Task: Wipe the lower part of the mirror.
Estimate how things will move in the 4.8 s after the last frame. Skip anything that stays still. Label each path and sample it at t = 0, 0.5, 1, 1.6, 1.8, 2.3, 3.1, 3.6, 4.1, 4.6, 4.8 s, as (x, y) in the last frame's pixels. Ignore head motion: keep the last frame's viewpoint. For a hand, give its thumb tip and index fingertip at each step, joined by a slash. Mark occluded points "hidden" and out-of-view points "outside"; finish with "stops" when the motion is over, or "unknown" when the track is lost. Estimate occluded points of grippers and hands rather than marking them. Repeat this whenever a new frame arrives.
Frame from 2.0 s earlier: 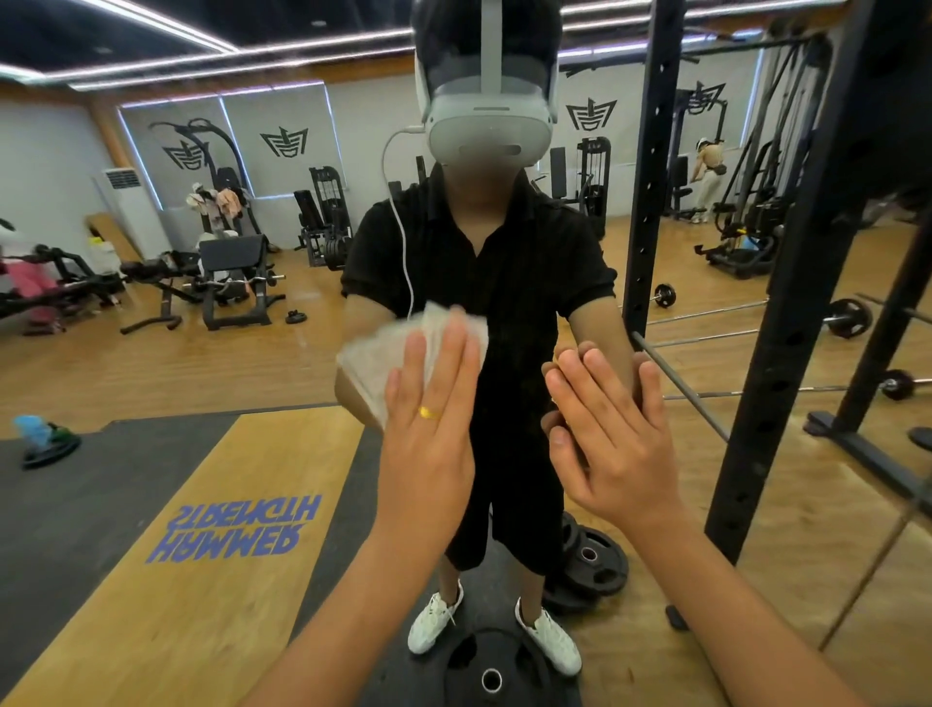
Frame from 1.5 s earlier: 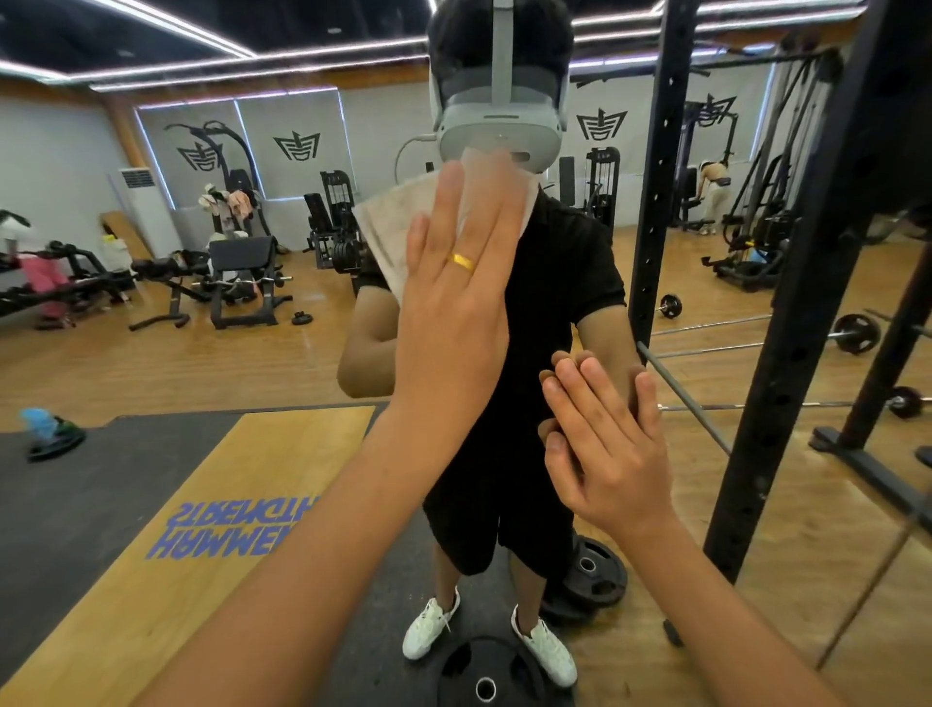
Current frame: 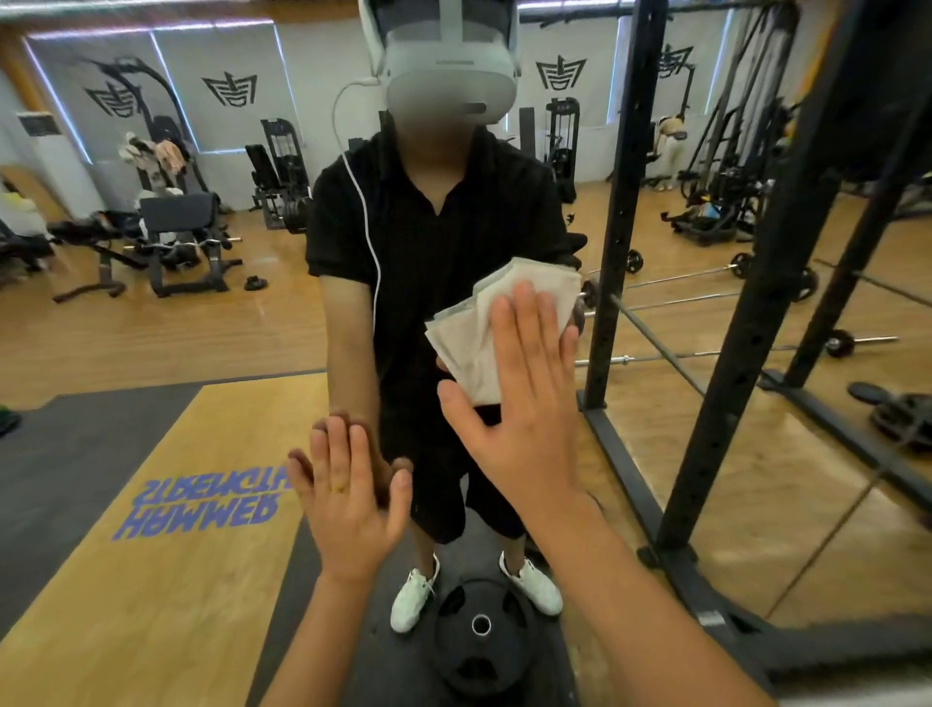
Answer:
white cleaning cloth: (504, 324) (526, 353) (541, 339) (599, 328) (637, 246) (679, 232) (740, 289) (782, 310) (778, 330) (850, 306) outside
left hand: (396, 460)/(346, 415) (391, 465)/(342, 425) (388, 464)/(342, 424) (521, 435)/(501, 370) (522, 411)/(514, 359) (516, 414)/(508, 364) (518, 413)/(509, 364) (516, 416)/(508, 366) (623, 415)/(642, 359) (671, 394)/(700, 347) (661, 396)/(692, 352)
right hand: (457, 369)/(520, 293) (507, 385)/(520, 334) (517, 381)/(535, 322) (588, 368)/(606, 305) (617, 301)/(646, 222) (653, 293)/(693, 208) (717, 335)/(748, 263) (749, 350)/(784, 289) (755, 375)/(788, 312) (832, 345)/(856, 289) (893, 257)/outside

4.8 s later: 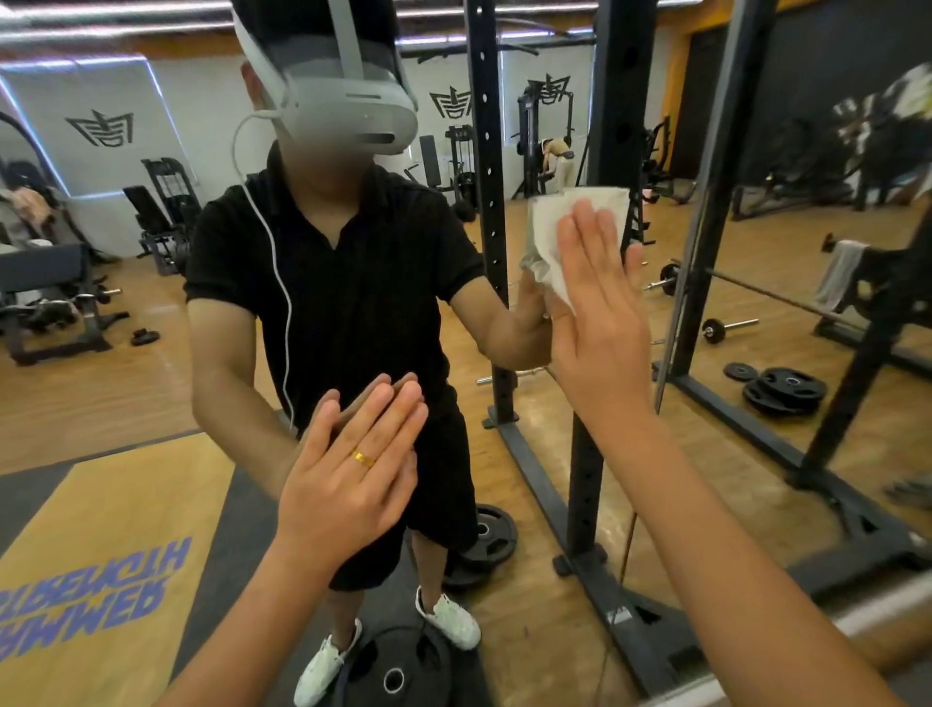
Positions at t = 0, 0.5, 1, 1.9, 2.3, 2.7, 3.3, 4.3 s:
white cleaning cloth: (578, 239) (639, 303) (644, 342) (596, 441) (612, 404) (626, 399) (563, 424) (496, 420)
left hand: (401, 442)/(410, 396) (404, 437)/(412, 391) (402, 438)/(411, 393) (408, 438)/(416, 392) (408, 437)/(417, 392) (349, 471)/(362, 423) (260, 479)/(259, 428) (261, 479)/(260, 428)
right hand: (565, 287)/(578, 220) (604, 328)/(648, 280) (612, 362)/(648, 318) (569, 454)/(610, 424) (582, 419)/(627, 392) (596, 409)/(638, 380) (536, 439)/(578, 411) (464, 442)/(503, 405)

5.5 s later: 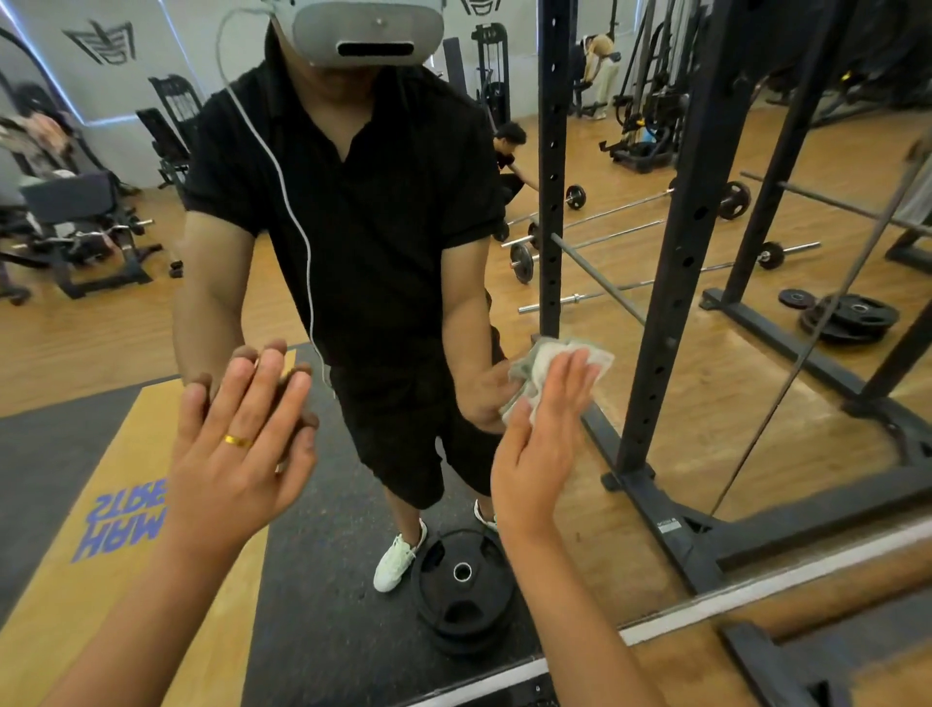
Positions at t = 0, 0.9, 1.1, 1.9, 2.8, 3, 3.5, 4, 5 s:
white cleaning cloth: (562, 379) (529, 348) (457, 410) (440, 416) (353, 395) (371, 365) (347, 374) (326, 363) (261, 423)
left hand: (299, 418)/(290, 363) (308, 421)/(298, 367) (304, 421)/(297, 366) (269, 452)/(271, 391) (138, 493)/(117, 441) (134, 488)/(118, 433) (133, 478)/(117, 428) (132, 484)/(114, 434) (24, 506)/(6, 462)
right hand: (530, 393)/(569, 351) (491, 376)/(529, 332) (428, 430)/(461, 385) (417, 440)/(442, 388) (331, 406)/(370, 359) (352, 378)/(391, 332) (316, 389)/(362, 343) (297, 380)/(341, 332) (236, 442)/(275, 404)

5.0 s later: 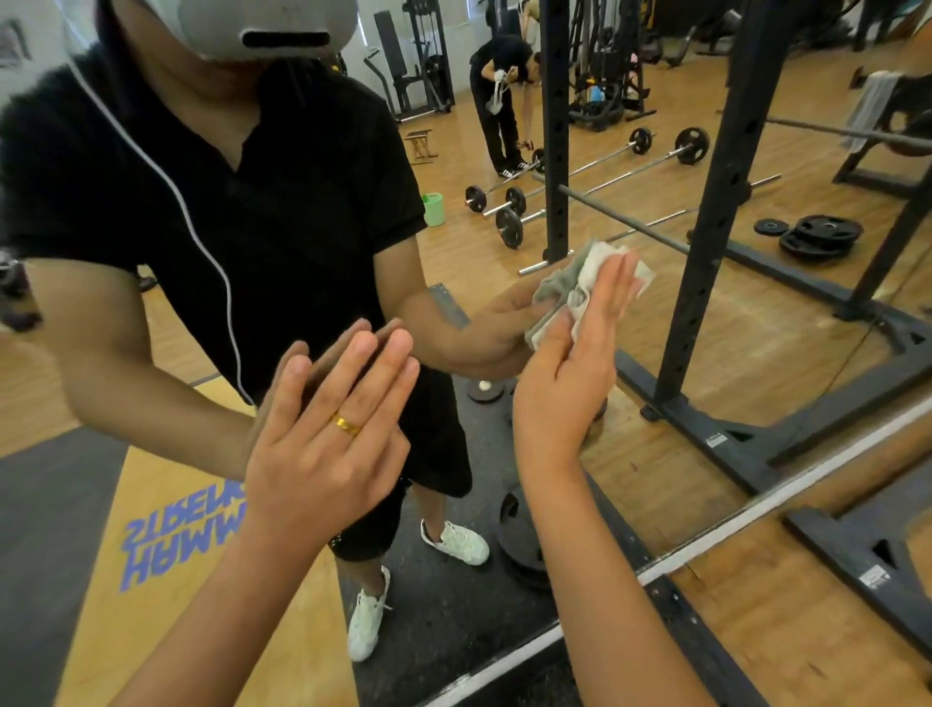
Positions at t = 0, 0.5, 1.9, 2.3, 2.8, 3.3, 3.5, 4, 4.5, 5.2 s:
white cleaning cloth: (600, 286) (529, 371) (423, 323) (354, 443) (279, 522) (294, 485) (305, 417) (274, 512) (251, 515) (153, 447)
left hand: (375, 405)/(391, 346) (388, 404)/(400, 341) (151, 477)/(132, 419) (159, 478)/(131, 414) (141, 498)/(115, 416) (149, 492)/(128, 420) (146, 481)/(131, 410) (126, 531)/(125, 446) outside outside
right hand: (568, 312)/(615, 264) (505, 391)/(544, 344) (397, 347)/(438, 280) (333, 469)/(365, 415) (254, 547)/(282, 499) (263, 512)/(307, 459) (282, 443)/(319, 385) (237, 535)/(278, 489) (230, 531)/(281, 500) (120, 480)/(181, 425)

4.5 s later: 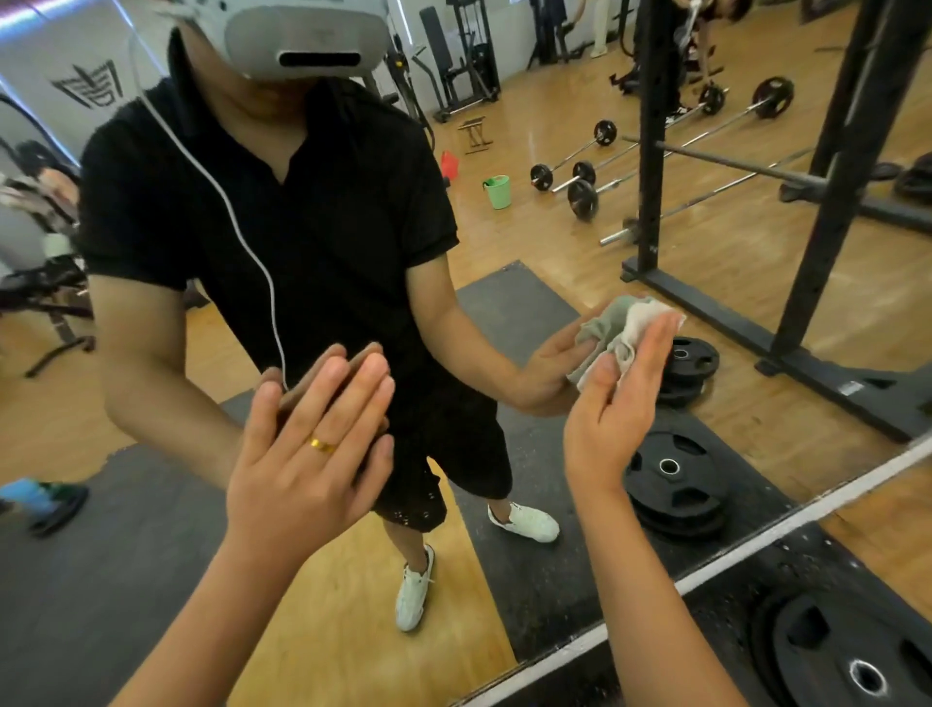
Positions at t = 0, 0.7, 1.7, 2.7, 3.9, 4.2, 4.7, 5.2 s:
white cleaning cloth: (633, 337) (621, 248) (605, 296) (572, 266) (383, 424) (310, 483) (296, 455) (350, 420)
left hand: (378, 424)/(375, 367) (371, 426)/(367, 371) (369, 423)/(366, 368) (363, 421)/(363, 365) (180, 508)/(163, 459) (175, 509)/(147, 458) (166, 515)/(134, 464) (172, 508)/(149, 462)
right hand: (610, 355)/(667, 319) (589, 279)/(641, 230) (580, 318)/(617, 273) (551, 286)/(588, 231) (364, 436)/(403, 393) (291, 501)/(330, 455) (289, 478)/(305, 427) (332, 440)/(372, 396)

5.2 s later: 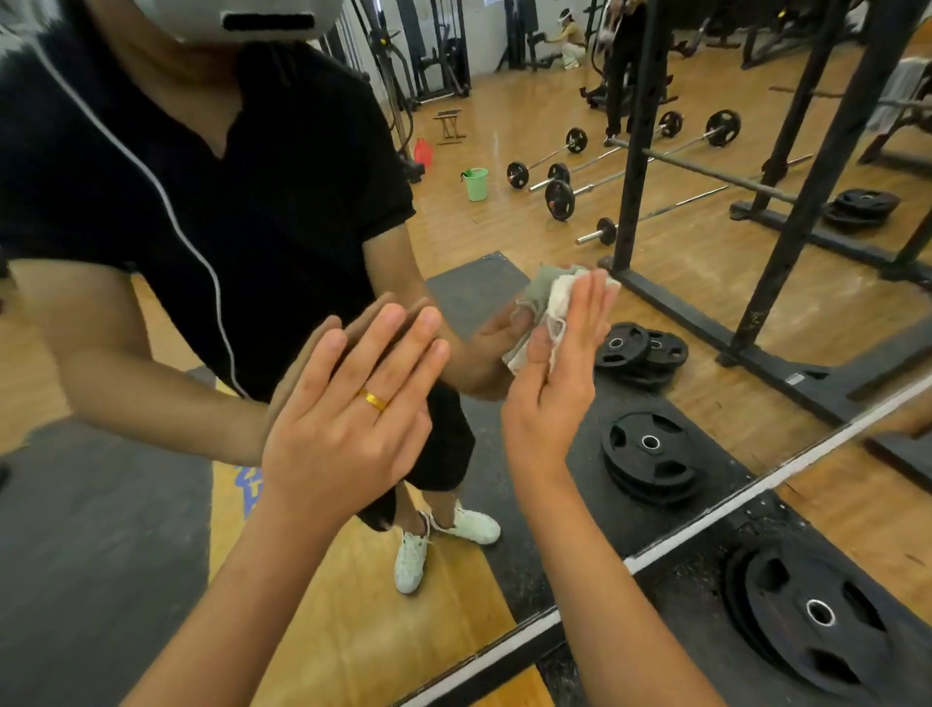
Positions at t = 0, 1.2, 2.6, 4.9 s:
white cleaning cloth: (565, 308) (488, 396) (428, 425) (301, 483)
left hand: (406, 378)/(423, 319) (283, 446)/(275, 383) (192, 489)/(180, 435) unknown
right hand: (546, 326)/(587, 287) (469, 406)/(508, 367) (403, 444)/(454, 404) (270, 507)/(329, 468)

